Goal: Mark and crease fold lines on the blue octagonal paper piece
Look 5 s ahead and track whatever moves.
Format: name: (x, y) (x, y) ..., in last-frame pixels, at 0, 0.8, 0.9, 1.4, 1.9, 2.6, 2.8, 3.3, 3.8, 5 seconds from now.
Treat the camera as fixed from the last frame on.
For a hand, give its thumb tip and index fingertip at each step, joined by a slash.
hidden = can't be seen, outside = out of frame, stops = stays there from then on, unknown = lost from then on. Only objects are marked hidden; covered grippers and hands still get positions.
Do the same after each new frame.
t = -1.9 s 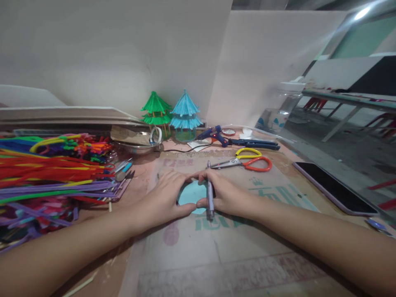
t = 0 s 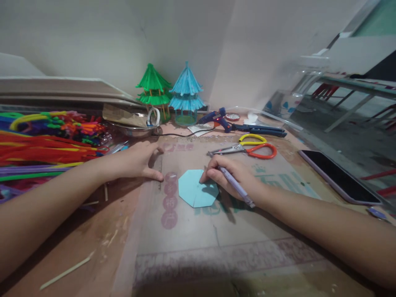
light blue octagonal paper: (198, 188) (198, 187) (198, 187) (198, 186) (198, 183) (198, 179) (199, 179) (199, 178) (199, 177) (194, 182)
purple pen: (235, 184) (226, 187) (225, 186) (224, 181) (226, 183) (225, 181) (225, 180) (224, 175) (228, 170) (222, 196)
clear triangular ruler: hidden (187, 196) (187, 196) (189, 188) (193, 185) (192, 181) (193, 182) (194, 187) (193, 187) (189, 189)
left hand: (163, 177)/(164, 155) (184, 185)/(183, 179) (188, 203)/(184, 179) (184, 189)/(188, 172) (184, 178)/(185, 171) (186, 187)/(185, 172) (191, 191)/(191, 173) (191, 189)/(190, 172) (188, 188)/(189, 173) (187, 190)/(189, 174)
right hand: (203, 172)/(207, 179) (201, 172)/(208, 177) (201, 172)/(207, 176) (203, 169)/(211, 172) (204, 170)/(211, 172) (205, 168)/(212, 172) (206, 167)/(212, 171) (206, 166)/(209, 167) (209, 163)/(212, 161) (202, 181)/(204, 184)

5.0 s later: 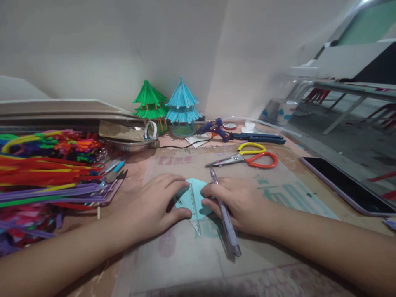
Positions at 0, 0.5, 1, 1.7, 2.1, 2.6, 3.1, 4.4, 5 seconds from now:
light blue octagonal paper: (194, 199) (201, 203) (204, 204) (204, 202) (198, 201) stops
purple pen: (225, 215) (226, 210) (227, 196) (227, 204) (227, 206) (234, 210) stops
clear triangular ruler: (189, 206) (198, 208) (203, 215) (197, 205) (191, 203) (191, 206) (195, 207) (194, 214) (193, 210)
left hand: (188, 208)/(189, 189) (191, 212)/(191, 192) (194, 223)/(203, 217) (196, 235)/(203, 225) (191, 215)/(189, 184) (191, 219)/(190, 194) (182, 194)/(186, 198) (179, 209)/(199, 213) (180, 205)/(192, 208)
right hand: (202, 199)/(204, 200) (204, 193)/(206, 196) (205, 187)/(204, 185) (203, 191)/(203, 190) (203, 193)/(202, 192) (205, 191)/(206, 197) stops

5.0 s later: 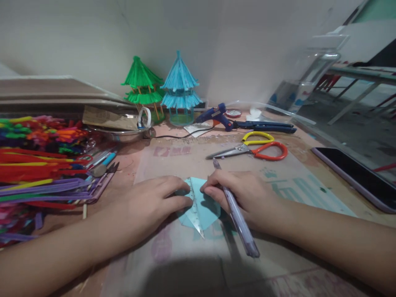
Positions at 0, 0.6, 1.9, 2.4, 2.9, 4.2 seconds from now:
left hand: (176, 203)/(190, 205) (175, 200)/(191, 203) (175, 192)/(181, 200) (172, 190)/(183, 200) (167, 191)/(182, 201) (174, 195)/(181, 201)

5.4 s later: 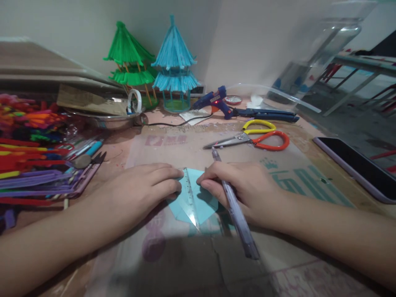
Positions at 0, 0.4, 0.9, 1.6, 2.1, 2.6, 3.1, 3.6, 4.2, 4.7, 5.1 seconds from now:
purple pen: (235, 205) (235, 204) (233, 204) (233, 207) (233, 203) (233, 204) (234, 206) (233, 206) (256, 194) (235, 162) (232, 163)
clear triangular ruler: (186, 198) (186, 199) (186, 198) (185, 197) (186, 186) (186, 190) (186, 192) (187, 191) (186, 194) stops
left hand: (163, 188)/(177, 192) (163, 189)/(177, 193) (162, 188)/(175, 194) (157, 188)/(177, 192) (160, 185)/(175, 194) (158, 186)/(176, 193) (158, 187)/(177, 192) (157, 184)/(178, 191) (156, 189)/(184, 190) stops
right hand: (201, 180)/(202, 187) (200, 181)/(203, 187) (200, 182)/(202, 187) (200, 180)/(202, 188) (199, 178)/(202, 188) (200, 178)/(202, 187) (200, 180)/(202, 188) (201, 180)/(202, 188) (203, 167)/(198, 177) (198, 169)/(207, 166) (196, 169)/(205, 168)

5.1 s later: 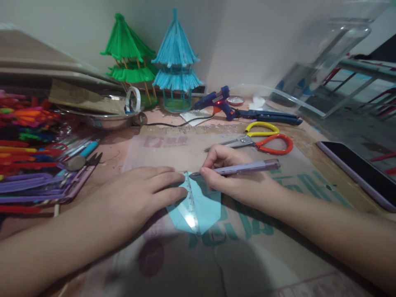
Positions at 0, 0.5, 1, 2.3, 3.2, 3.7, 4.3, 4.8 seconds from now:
light blue octagonal paper: (194, 202) (194, 202) (187, 199) (187, 198) (192, 208) (189, 194) (195, 195) (194, 194)
purple pen: (238, 169) (226, 163) (245, 209) (202, 156) (199, 159) stops
clear triangular ruler: (186, 205) (186, 200) hidden (135, 163) stops
left hand: (153, 193)/(184, 195) (144, 186)/(179, 185) unknown
right hand: (198, 174)/(209, 173) (191, 162)/(191, 160) (211, 221)/(209, 210) (204, 163)/(200, 154) (195, 180)/(197, 168) (204, 178)/(197, 157) (199, 173)/(215, 179) (199, 171)/(217, 179)

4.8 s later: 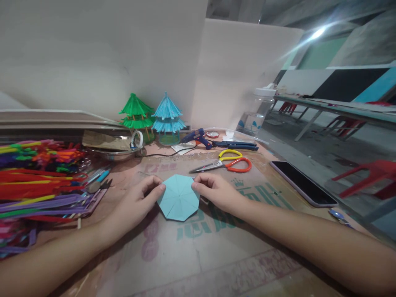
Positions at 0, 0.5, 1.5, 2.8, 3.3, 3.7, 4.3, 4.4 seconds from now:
light blue octagonal paper: (179, 197) (181, 202) (178, 207) stops
purple pen: (185, 179) (185, 179) (207, 175) (226, 219) (219, 214) (214, 211) (207, 205) (186, 199)
clear triangular ruler: (149, 176) (149, 176) (147, 186) hidden (169, 198) (167, 199) (159, 189) (158, 186)
left hand: (168, 184)/(164, 195) (152, 169)/(151, 176) (147, 174)/(155, 175) unknown
right hand: (184, 186)/(196, 191) (187, 188)/(197, 194) (210, 176)/(207, 176) (190, 202)/(187, 205) unknown

